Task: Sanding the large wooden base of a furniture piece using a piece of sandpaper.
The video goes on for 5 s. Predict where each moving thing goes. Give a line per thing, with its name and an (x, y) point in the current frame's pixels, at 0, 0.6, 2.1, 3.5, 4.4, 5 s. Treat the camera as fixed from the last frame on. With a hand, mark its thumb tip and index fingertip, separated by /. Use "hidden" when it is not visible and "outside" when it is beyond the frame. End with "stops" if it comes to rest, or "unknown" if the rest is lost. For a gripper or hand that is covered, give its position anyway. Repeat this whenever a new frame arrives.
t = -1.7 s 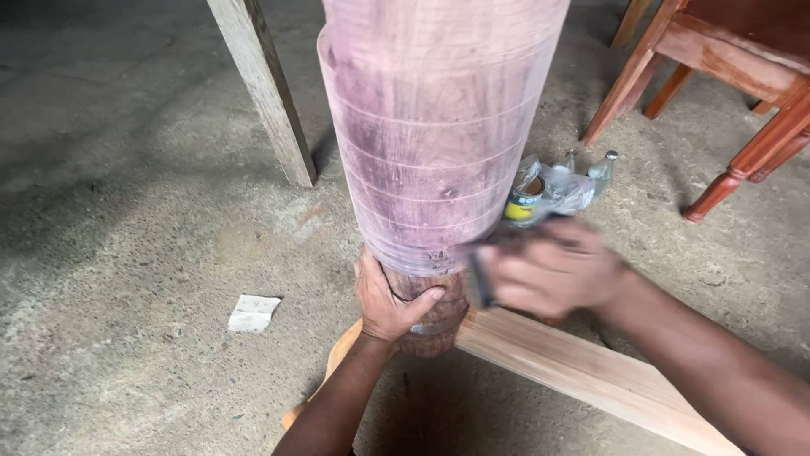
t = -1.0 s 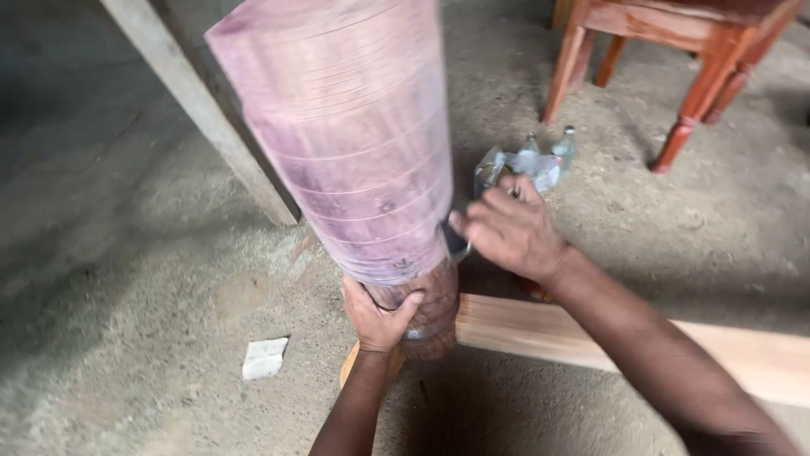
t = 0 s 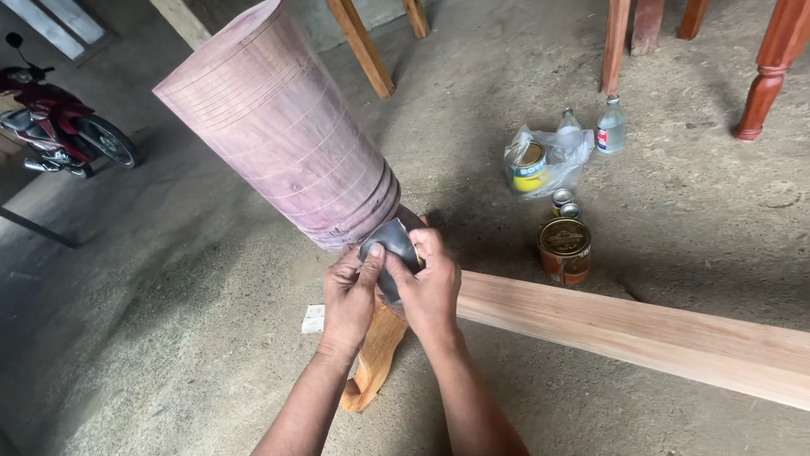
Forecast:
dark folded sandpaper: (391, 251) (349, 233) (373, 177) (387, 151) (332, 202) (325, 206)
left hand: (380, 250)/(393, 251) (358, 227)/(371, 224) (363, 184)/(359, 180) (380, 165)/(382, 163) (321, 223)/(310, 192) (230, 238)/(238, 204)
right hand: (383, 252)/(402, 236) (387, 287)/(384, 274) (477, 271)/(481, 273) (488, 259)/(494, 265) (342, 234)/(341, 199) (315, 215)/(319, 200)

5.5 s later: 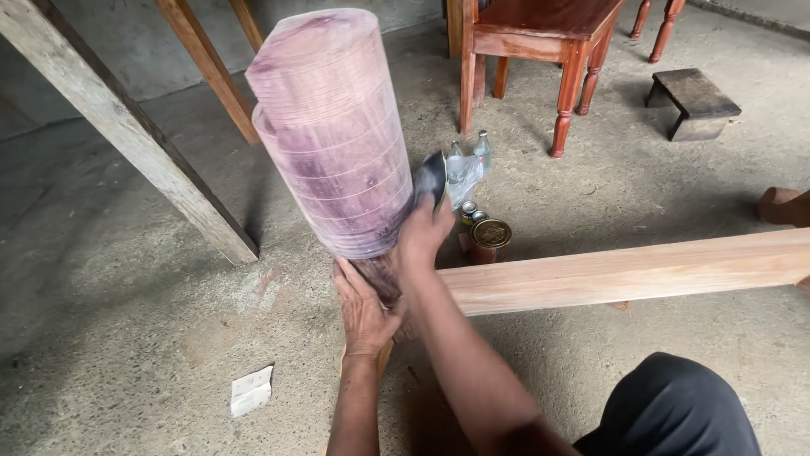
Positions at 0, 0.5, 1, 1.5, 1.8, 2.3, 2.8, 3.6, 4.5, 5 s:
dark folded sandpaper: (430, 181) (431, 169) (428, 178) (407, 150) (422, 232) (419, 191) (423, 173) (440, 200) (445, 183) (434, 204)
left hand: (406, 300)/(336, 256) (411, 292)/(330, 252) (410, 291)/(328, 254) (409, 289)/(327, 256) (406, 271)/(327, 250) (399, 267)/(333, 256) (408, 278)/(336, 265) (411, 283)/(339, 261) (413, 278)/(343, 261) (401, 276)/(331, 261)
right hand: (429, 191)/(435, 180) (428, 195)/(428, 181) (424, 186)/(423, 169) (413, 172)/(418, 161) (427, 240)/(423, 224) (416, 195)/(418, 180) (421, 191)/(423, 174) (428, 204)/(425, 193) (434, 198)/(431, 192) (428, 206)/(429, 192)

